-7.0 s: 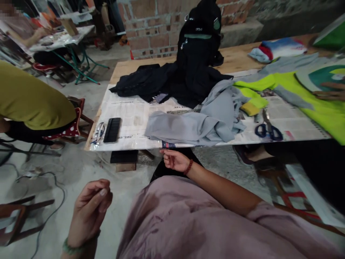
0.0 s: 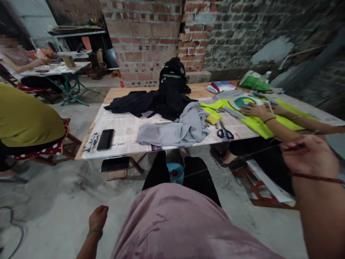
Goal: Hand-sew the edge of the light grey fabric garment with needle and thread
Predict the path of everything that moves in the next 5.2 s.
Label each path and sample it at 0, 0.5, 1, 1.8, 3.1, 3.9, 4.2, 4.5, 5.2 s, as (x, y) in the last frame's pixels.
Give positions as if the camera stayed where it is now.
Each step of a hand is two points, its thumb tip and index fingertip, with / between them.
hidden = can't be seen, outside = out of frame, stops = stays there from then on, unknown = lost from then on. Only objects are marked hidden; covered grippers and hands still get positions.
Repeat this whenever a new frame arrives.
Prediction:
sewing needle with thread: (314, 132) (293, 146) (221, 143) (191, 119) hidden hidden hidden hidden hidden
left hand: (109, 207)/(111, 209) (108, 228)/(108, 232) unknown
right hand: (291, 141)/(303, 142) (278, 150)/(287, 150) (222, 144)/(221, 144) (190, 118)/(192, 120) (176, 134)/(173, 135) stops

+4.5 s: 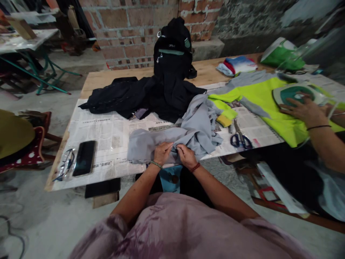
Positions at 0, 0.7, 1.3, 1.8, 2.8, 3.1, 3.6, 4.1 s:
right hand: (178, 149)/(175, 149) (178, 148)/(175, 148) (178, 148)/(176, 149) (181, 149)/(178, 147) (174, 139)/(174, 141) (175, 136)/(175, 139) (173, 142)/(173, 139) (177, 136)/(177, 138)

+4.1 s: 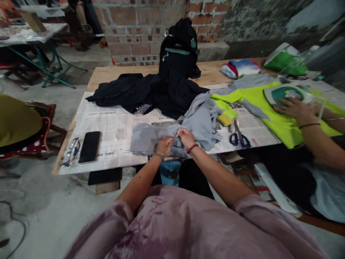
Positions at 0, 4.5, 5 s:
light grey fabric garment: (184, 127) (182, 131) (180, 132)
sewing needle with thread: (176, 136) hidden (173, 119)

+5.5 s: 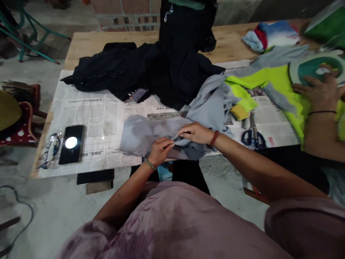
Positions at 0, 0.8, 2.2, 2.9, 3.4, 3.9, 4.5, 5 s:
left hand: (174, 145)/(176, 144) (174, 144)/(176, 143) (172, 145)/(174, 145) (171, 144)/(172, 145) (171, 145)/(173, 145) (171, 145)/(172, 143) (171, 144)/(171, 145) (166, 144)/(169, 147)
right hand: (180, 135)/(177, 137) (183, 138)/(180, 141) (171, 137)/(176, 141) (177, 149)/(177, 146) (175, 145)/(173, 145) (174, 145)/(170, 145) (171, 143)/(170, 142) (161, 148)/(160, 146)

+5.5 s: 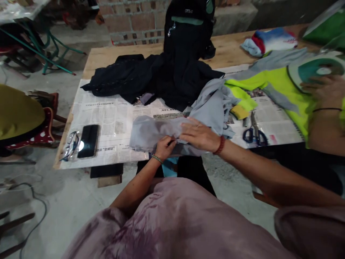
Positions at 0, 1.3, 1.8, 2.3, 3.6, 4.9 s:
left hand: (176, 142)/(177, 141) (175, 141)/(176, 141) (175, 141)/(176, 141) (175, 144)/(176, 139) (172, 145)/(174, 145) (169, 144)/(172, 143)

